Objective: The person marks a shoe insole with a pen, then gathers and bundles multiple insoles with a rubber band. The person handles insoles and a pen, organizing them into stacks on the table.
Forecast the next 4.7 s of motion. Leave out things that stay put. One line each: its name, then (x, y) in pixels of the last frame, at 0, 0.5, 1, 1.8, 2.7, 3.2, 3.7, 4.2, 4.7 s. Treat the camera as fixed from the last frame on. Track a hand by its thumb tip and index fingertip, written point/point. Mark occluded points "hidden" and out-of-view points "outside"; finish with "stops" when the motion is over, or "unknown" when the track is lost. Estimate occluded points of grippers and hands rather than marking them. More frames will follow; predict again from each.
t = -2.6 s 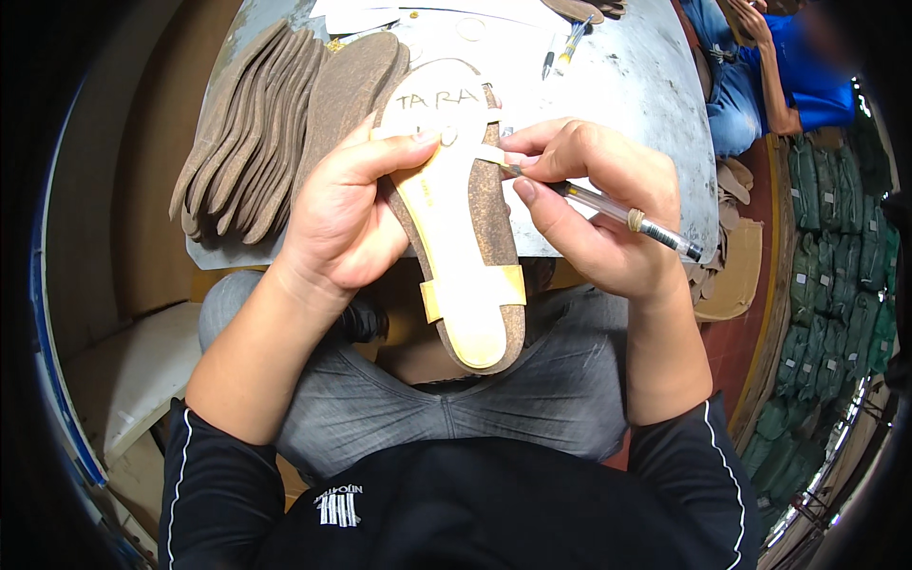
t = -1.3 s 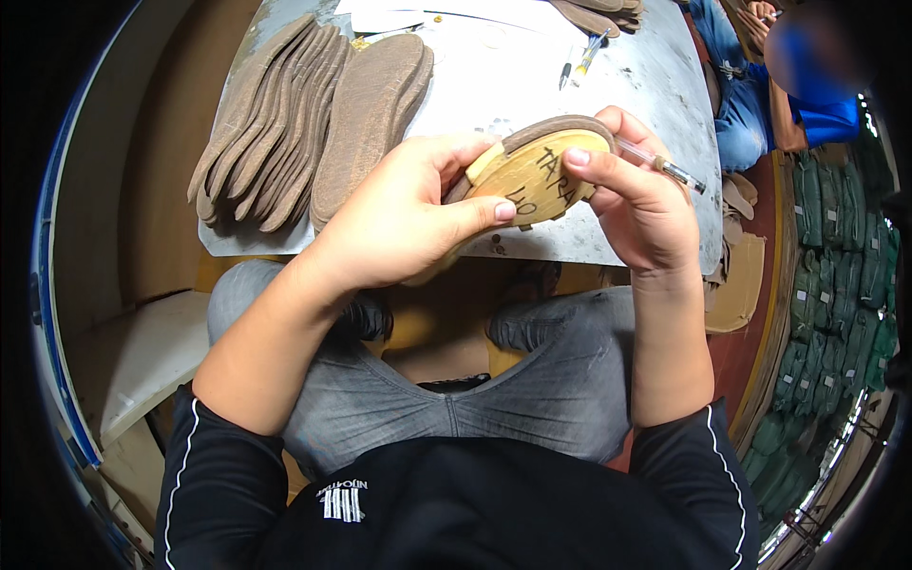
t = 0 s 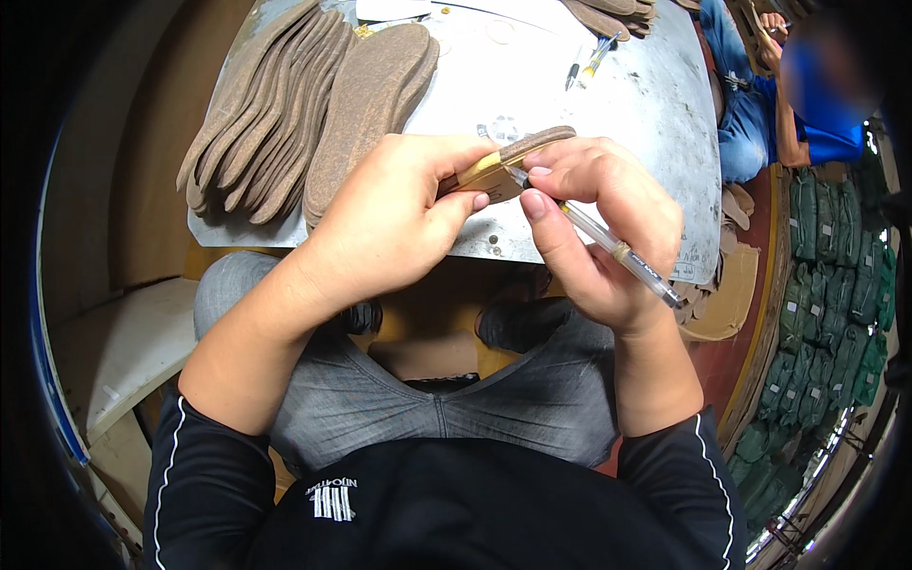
brown cork insole: (470, 171) (446, 183) (446, 186) (461, 192) (463, 173) (471, 162) (476, 165) (486, 162) (475, 169)
yellow insole template marked TARA 40: (487, 178) (484, 187) (482, 193) (495, 209) (518, 194) (505, 167) (485, 172) stops
clear pen with black grip: (598, 235) (592, 233) (596, 229) (636, 167) (680, 158) (673, 174) (536, 229) stops
left hand: (478, 201)/(490, 186) (492, 206)/(511, 193) (508, 212)/(516, 193) (514, 236)/(529, 201) (508, 202)/(527, 170) (483, 188)/(479, 182) (468, 184)/(470, 179) (469, 188)/(471, 190) (476, 189)/(472, 185)
right hand: (532, 194)/(542, 180) (526, 195)/(540, 186) (528, 194)/(544, 188) (573, 172)/(572, 144) (635, 151)/(600, 90) (611, 126)/(620, 73) (500, 195)/(509, 183) (495, 199)/(505, 196) (495, 197)/(504, 195)

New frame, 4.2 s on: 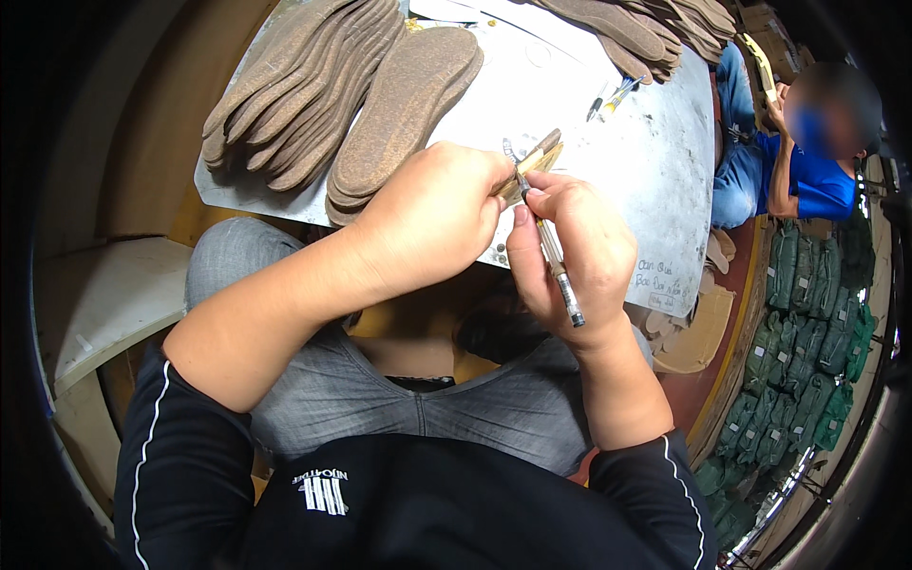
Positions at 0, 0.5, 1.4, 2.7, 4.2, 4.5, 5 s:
brown cork insole: (513, 174) (501, 179) (494, 181) (596, 90) (587, 86) (585, 82) (573, 89)
yellow insole template marked TARA 40: (513, 188) (509, 187) (466, 246) (598, 123) (588, 117) (586, 113) (582, 120)
clear pen with black grip: (550, 248) (553, 246) (557, 247) hidden hidden hidden (734, 220)
left hand: (494, 195)/(493, 197) (499, 197)/(494, 193) (512, 204)/(505, 205) (519, 125)/(537, 87) (529, 114)/(549, 91) (526, 112)/(544, 80) (505, 111)/(524, 90)
right hand: (521, 209)/(533, 208) (522, 207)/(533, 207) (529, 204)/(541, 202) (702, 171)/(692, 139) (702, 172)/(700, 149) (702, 173)/(700, 148) (728, 177)/(729, 154)

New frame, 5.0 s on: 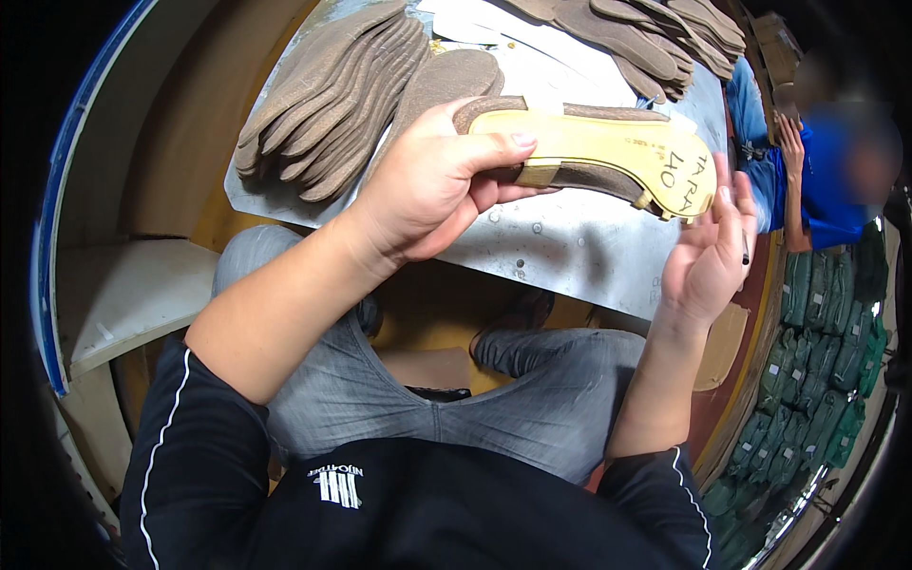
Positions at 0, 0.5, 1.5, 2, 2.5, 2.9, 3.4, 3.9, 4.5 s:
brown cork insole: (587, 113) (607, 161) (600, 177) (604, 178) (599, 172) (600, 171) (603, 169) (587, 170) (591, 173)
yellow insole template marked TARA 40: (596, 142) (588, 184) (576, 195) (580, 194) (576, 192) (574, 189) (567, 181) (563, 176) (583, 179)
clear pen with black grip: (742, 235) (642, 236) (652, 254) (656, 263) (649, 266) (648, 255) (630, 264) (604, 269) (602, 270)
left hand: (525, 135)/(542, 114) (545, 180)/(563, 154) (544, 201)/(562, 164) (545, 201)/(564, 163) (538, 198)/(556, 158) (539, 195)/(556, 157) (552, 200)/(576, 152) (532, 208)/(567, 155) (542, 210)/(567, 158)
right hand: (736, 194)/(737, 171) (618, 207)/(631, 177) unknown

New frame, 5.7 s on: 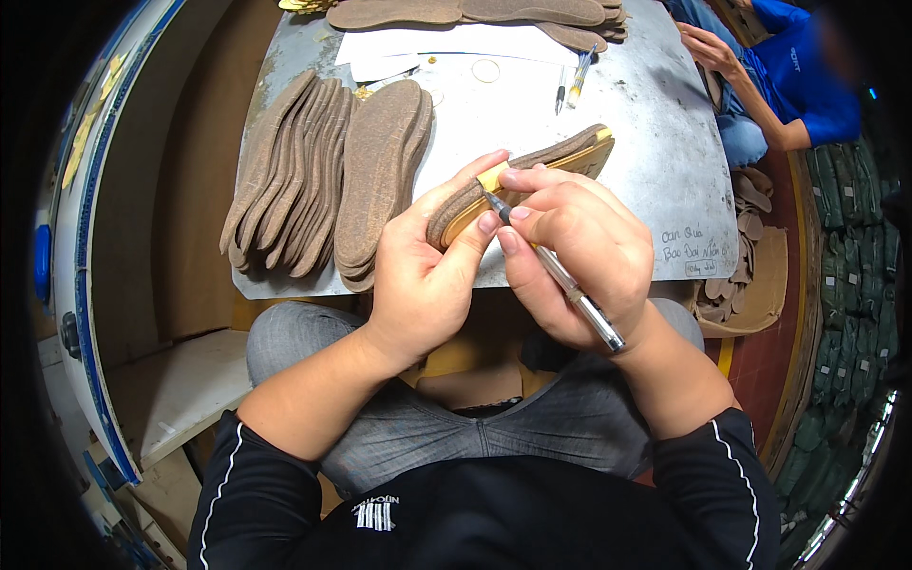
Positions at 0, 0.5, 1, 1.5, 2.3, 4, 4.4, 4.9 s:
brown cork insole: (524, 162) (521, 161) (519, 165) (519, 168) (518, 168) (520, 173) (515, 173) (500, 174)
yellow insole template marked TARA 40: (502, 180) (496, 178) (513, 137) (518, 131) (518, 130) (520, 137) (517, 134) (491, 145)
clear pen with black grip: (556, 269) (555, 260) (564, 244) (555, 250) (556, 256) (562, 245) (566, 250) (521, 266)
left hand: (495, 217)/(498, 156) (492, 212)/(495, 157) (434, 161)/(457, 130) (423, 158)/(459, 136) (419, 162)/(454, 140) (423, 170)/(457, 148) (424, 166)/(458, 144) (433, 166)/(455, 147)
right hand: (505, 234)/(524, 232) (511, 228)/(524, 219) (517, 212)/(530, 199) (508, 220)/(519, 215) (508, 229)/(526, 230) (507, 222)/(521, 219) (511, 226)/(527, 219) (478, 239)/(487, 227)

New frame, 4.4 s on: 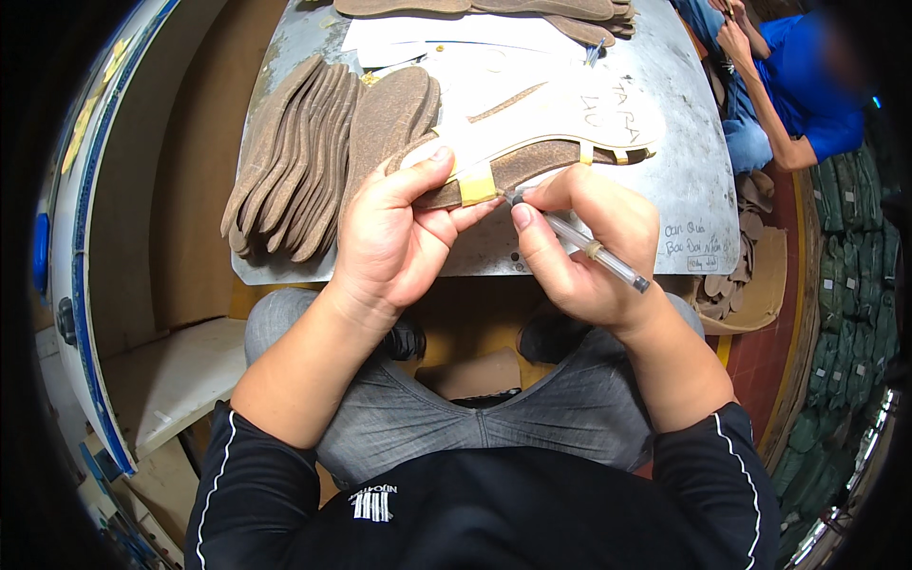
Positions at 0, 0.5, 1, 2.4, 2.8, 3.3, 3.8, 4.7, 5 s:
brown cork insole: (524, 161) (510, 161) (501, 167) (495, 166) (495, 166) (497, 167) (492, 164) (497, 164) (501, 173)
yellow insole template marked TARA 40: (527, 123) (501, 132) (487, 137) (483, 138) (484, 136) (486, 139) (482, 136) (488, 136) (491, 143)
clear pen with black grip: (576, 238) (530, 252) (524, 253) (519, 260) (514, 265) (515, 261) (513, 265) (515, 253) (586, 204)
right hand: (521, 213)/(537, 206) (487, 224)/(497, 212) (478, 228)/(490, 220) (474, 233)/(482, 226) (472, 237)/(479, 232) (474, 237)/(484, 231) (473, 234)/(482, 233) (474, 224)/(482, 209) (543, 165)/(544, 136)

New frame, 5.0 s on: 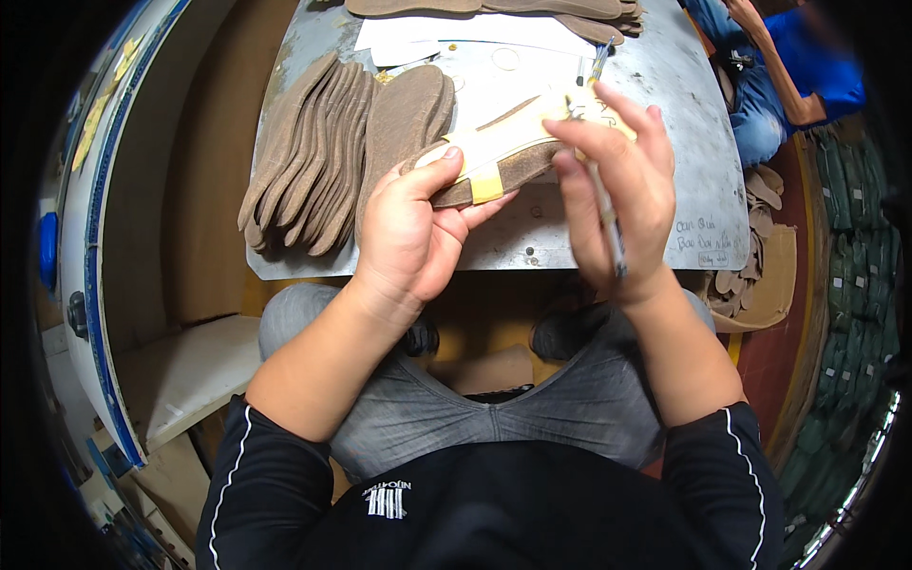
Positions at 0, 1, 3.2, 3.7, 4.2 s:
brown cork insole: (516, 168) (461, 89) hidden hidden hidden
yellow insole template marked TARA 40: (506, 138) (593, 125) (601, 136) stops
clear pen with black grip: (600, 197) (651, 127) hidden (652, 114) (617, 87)
left hand: (450, 147)/(482, 137) (345, 97)/(391, 75) unknown
right hand: (557, 160)/(558, 131) (624, 124)/(648, 111) (622, 155)/(612, 105) (644, 135)/(665, 104) (605, 129)/(621, 105)

